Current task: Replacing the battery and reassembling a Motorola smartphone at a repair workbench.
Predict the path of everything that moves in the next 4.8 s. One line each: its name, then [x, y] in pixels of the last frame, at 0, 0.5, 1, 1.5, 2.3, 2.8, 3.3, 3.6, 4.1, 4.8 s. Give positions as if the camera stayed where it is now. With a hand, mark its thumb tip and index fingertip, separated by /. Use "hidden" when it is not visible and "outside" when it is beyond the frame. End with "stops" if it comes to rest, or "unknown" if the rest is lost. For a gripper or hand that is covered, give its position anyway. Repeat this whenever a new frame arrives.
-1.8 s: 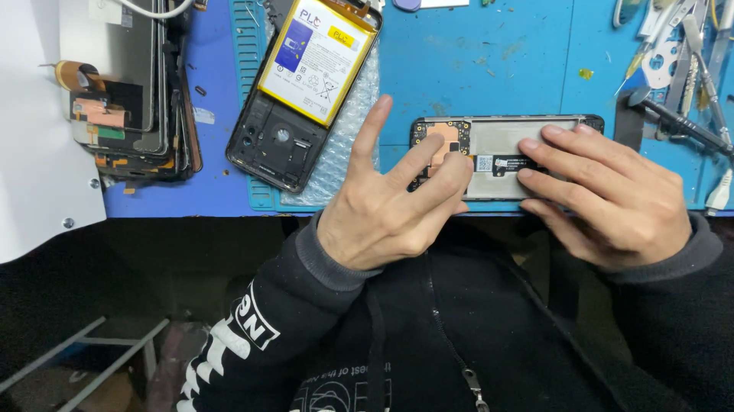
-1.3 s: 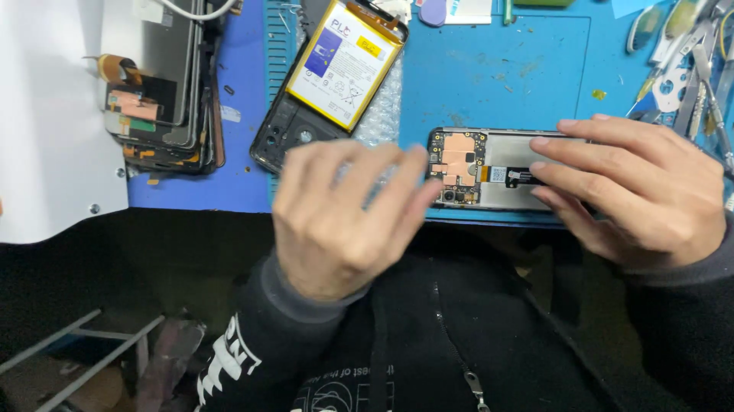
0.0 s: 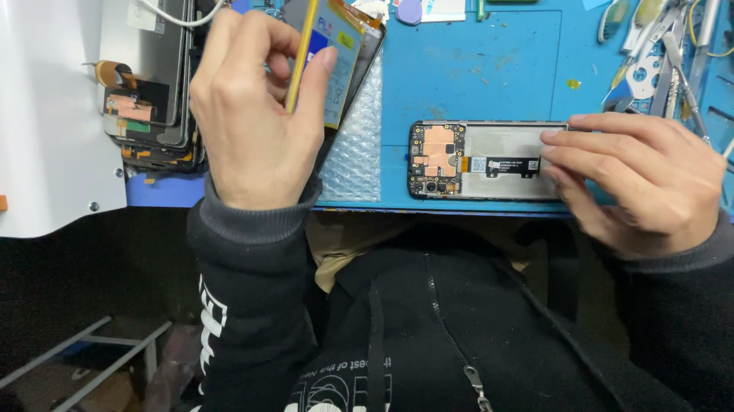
white phone battery with yellow edges: [327, 59] [484, 121] [525, 178] [541, 174] [535, 166] [523, 164] stops
left hand: [324, 55]/[295, 63] [492, 159]/[458, 132] [527, 228]/[519, 181] [460, 210]/[454, 187] [428, 164]/[427, 125] [454, 173]/[454, 134] [486, 198]/[461, 133] [480, 192]/[467, 130] [478, 197]/[467, 134] [476, 194]/[467, 140]
right hand: [557, 162]/[552, 146] [490, 187]/[526, 109] [517, 238]/[513, 144] [535, 223]/[512, 155] [532, 214]/[482, 174] [529, 212]/[486, 162] [517, 211]/[482, 153] stops

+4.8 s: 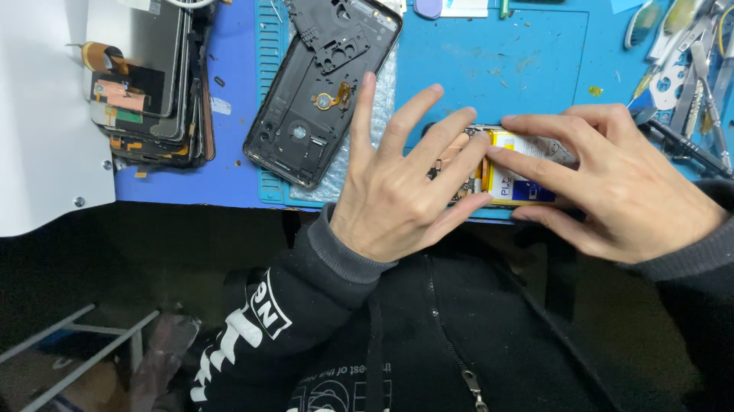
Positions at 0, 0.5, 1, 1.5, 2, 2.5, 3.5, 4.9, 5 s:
left hand: [485, 194]/[479, 138] [481, 197]/[465, 145] [472, 192]/[452, 143] [478, 193]/[462, 133] [477, 191]/[465, 133] [483, 200]/[477, 135] [483, 201]/[470, 139] [475, 203]/[460, 149] [476, 201]/[458, 147]

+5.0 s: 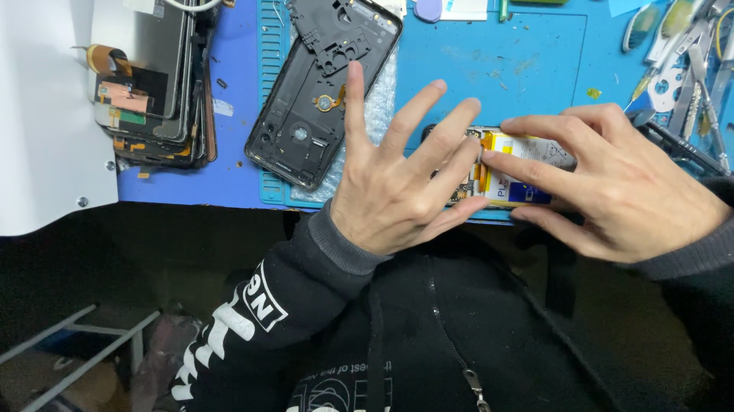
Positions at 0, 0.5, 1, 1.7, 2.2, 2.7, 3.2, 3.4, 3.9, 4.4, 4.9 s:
left hand: [474, 199]/[457, 145] [472, 199]/[467, 142] [474, 196]/[458, 150] [473, 186]/[456, 147] [441, 172]/[457, 137] [458, 177]/[474, 134] [447, 176]/[459, 139] [446, 171]/[453, 140] [447, 173]/[455, 141] [461, 175]/[463, 150] [459, 180]/[464, 151]

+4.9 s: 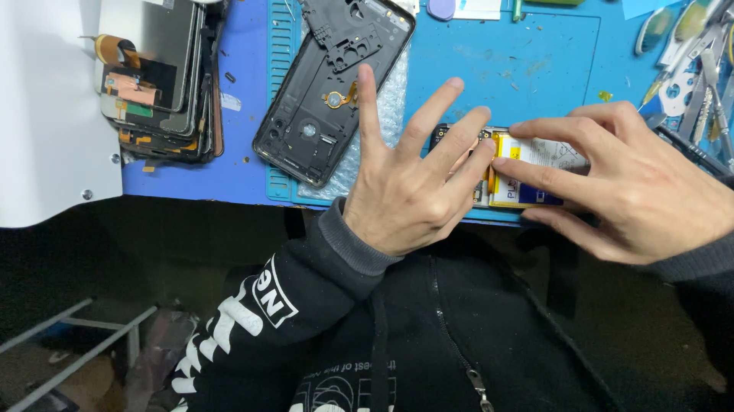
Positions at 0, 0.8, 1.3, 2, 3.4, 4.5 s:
left hand: [469, 178]/[475, 148] [472, 170]/[468, 150] [443, 166]/[450, 142] [462, 190]/[472, 149] [450, 190]/[482, 141] [448, 191]/[445, 149]
right hand: [540, 212]/[503, 160] [540, 213]/[502, 158] [538, 212]/[501, 157] [540, 212]/[503, 158] [543, 208]/[509, 154] [539, 201]/[518, 141]

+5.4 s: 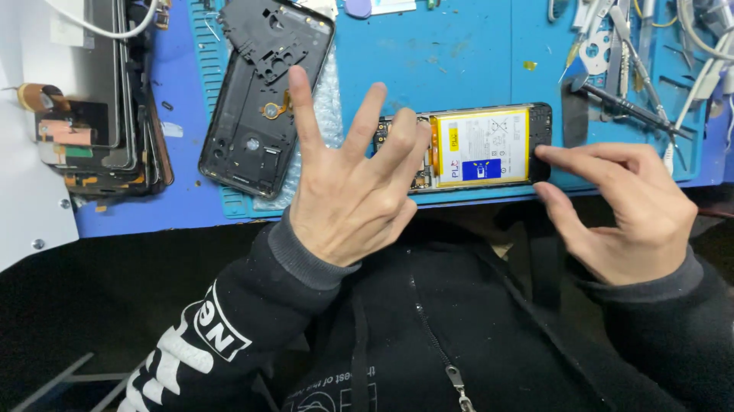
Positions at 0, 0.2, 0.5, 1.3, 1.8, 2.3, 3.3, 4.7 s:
left hand: [400, 189]/[408, 129] [408, 190]/[413, 128] [404, 192]/[418, 126] [404, 192]/[415, 125] [404, 195]/[408, 134] [407, 205]/[415, 111] [408, 174]/[439, 128] [415, 135]/[411, 119]
right hand: [545, 185]/[553, 149] [538, 192]/[550, 153] [545, 193]/[555, 158] [480, 208]/[469, 161] [470, 197]/[458, 121] [474, 191]/[466, 127] [481, 197]/[459, 135] [533, 162]/[471, 117]

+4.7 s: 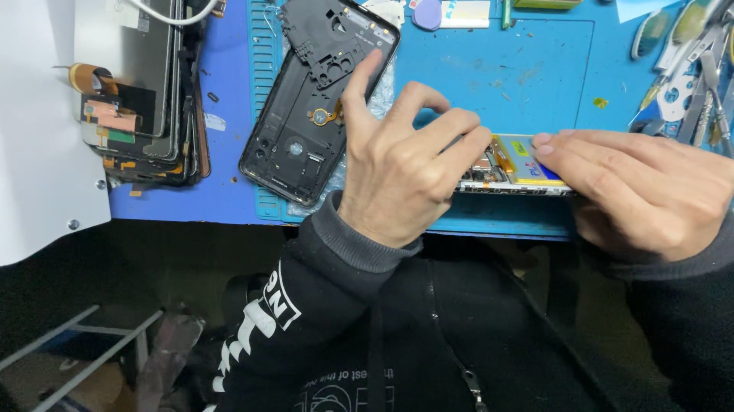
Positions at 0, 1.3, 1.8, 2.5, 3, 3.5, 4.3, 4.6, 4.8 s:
white phone battery with yellow edges: [542, 159] [552, 162] [553, 161] [556, 163] [550, 165] [550, 172] [566, 169] [558, 169] [558, 170]
opened smartphone with exposed motherboard: [522, 164] [530, 165] [530, 164] [533, 165] [528, 168] [527, 174] [540, 171] stops
left hand: [479, 148]/[479, 132] [482, 153]/[482, 153] [478, 150]/[491, 144] [482, 158]/[492, 158] [477, 169]/[493, 159] [464, 166]/[481, 162] [478, 174]/[486, 154] [471, 175]/[482, 154] [460, 162]/[478, 150]
right hand: [599, 191]/[545, 138] [596, 187]/[553, 145] [596, 187]/[556, 146] [598, 188]/[557, 146] [597, 191]/[554, 143] [582, 199]/[564, 153] [638, 210]/[629, 154] [603, 203]/[577, 156] [611, 206]/[569, 160]

